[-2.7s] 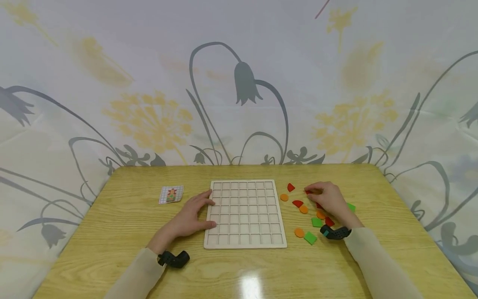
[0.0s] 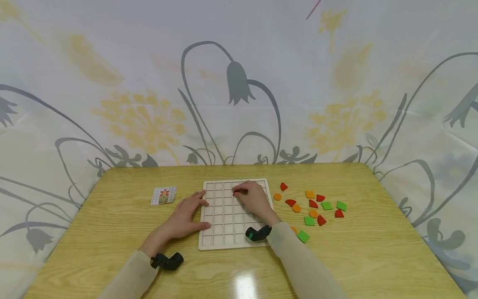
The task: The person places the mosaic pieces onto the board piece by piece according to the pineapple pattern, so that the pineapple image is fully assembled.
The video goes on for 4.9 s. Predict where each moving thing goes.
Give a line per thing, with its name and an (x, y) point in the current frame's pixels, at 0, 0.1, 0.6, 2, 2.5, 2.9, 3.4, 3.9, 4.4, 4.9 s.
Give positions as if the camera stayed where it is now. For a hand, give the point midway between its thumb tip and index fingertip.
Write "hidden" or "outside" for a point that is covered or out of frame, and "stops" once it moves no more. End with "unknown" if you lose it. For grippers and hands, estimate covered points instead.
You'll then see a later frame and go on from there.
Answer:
orange square mosaic piece: (309, 194) (309, 194) (309, 194) (309, 194) (310, 195) (310, 194) (312, 194) (316, 185) (296, 189) (257, 196)
right hand: (235, 192) (235, 192) (235, 194) (309, 188) (311, 191) (310, 193) (309, 193) (314, 183) (297, 188) (260, 197)

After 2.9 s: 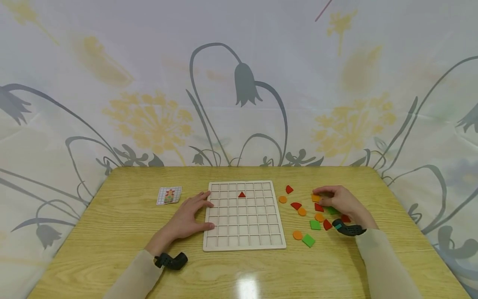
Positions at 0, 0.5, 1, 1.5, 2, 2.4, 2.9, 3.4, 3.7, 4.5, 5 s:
orange square mosaic piece: (316, 198) (318, 197) (322, 188) (302, 192) (263, 198) (244, 201) stops
right hand: (317, 196) (315, 196) (321, 187) (303, 191) (265, 199) (247, 201) (245, 204) (245, 204) (245, 204) (259, 190) (286, 186)

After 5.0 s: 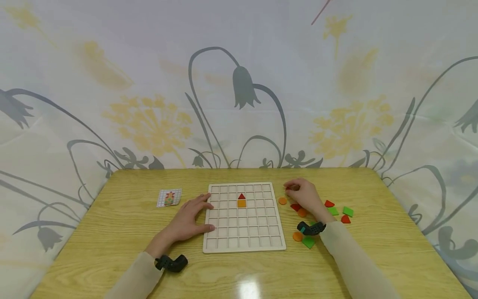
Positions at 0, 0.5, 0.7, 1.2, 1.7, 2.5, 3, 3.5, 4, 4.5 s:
red quarter-circle mosaic piece: (289, 190) (290, 189) (290, 189) (291, 188) (269, 193) (252, 201) stops
right hand: (286, 188) (289, 190) (289, 190) (290, 188) (270, 194) (252, 201) (250, 202) (251, 202) (267, 196) (293, 198)

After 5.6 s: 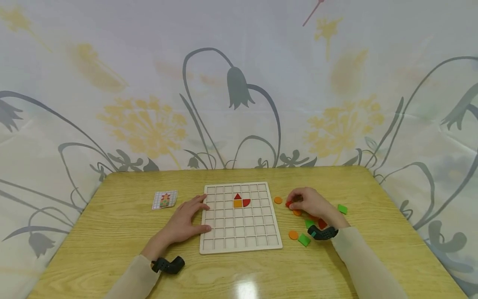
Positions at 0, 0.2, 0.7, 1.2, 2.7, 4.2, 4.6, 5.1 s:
red quarter-circle mosaic piece: (289, 203) (288, 200) (266, 197) (245, 199) (229, 203) stops
right hand: (290, 203) (288, 199) (266, 197) (246, 199) (230, 205) (274, 190) (284, 197) (279, 198)

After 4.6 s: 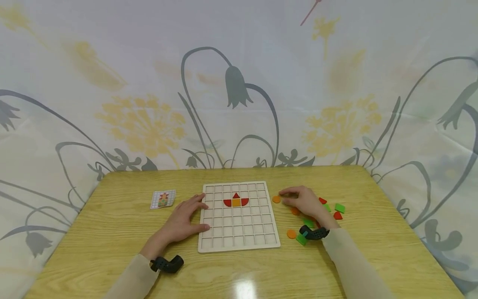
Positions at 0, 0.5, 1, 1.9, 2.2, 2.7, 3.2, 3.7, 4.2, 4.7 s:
orange circle mosaic piece: (276, 199) (276, 198) (278, 197) (257, 203) (242, 209) (237, 210) stops
right hand: (282, 196) (278, 197) (278, 196) (256, 203) (244, 209) (239, 213) (241, 210) (274, 199) (305, 201) (306, 203)

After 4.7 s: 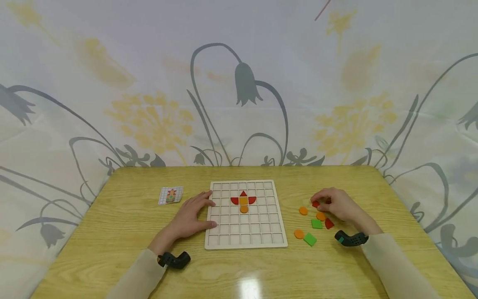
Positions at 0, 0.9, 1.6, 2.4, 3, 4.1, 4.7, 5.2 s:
red quarter-circle mosaic piece: (315, 203) (312, 202) (276, 204) (254, 209) stops
right hand: (315, 203) (313, 201) (279, 203) (257, 208) (259, 209) (257, 208) (299, 197) (331, 199)

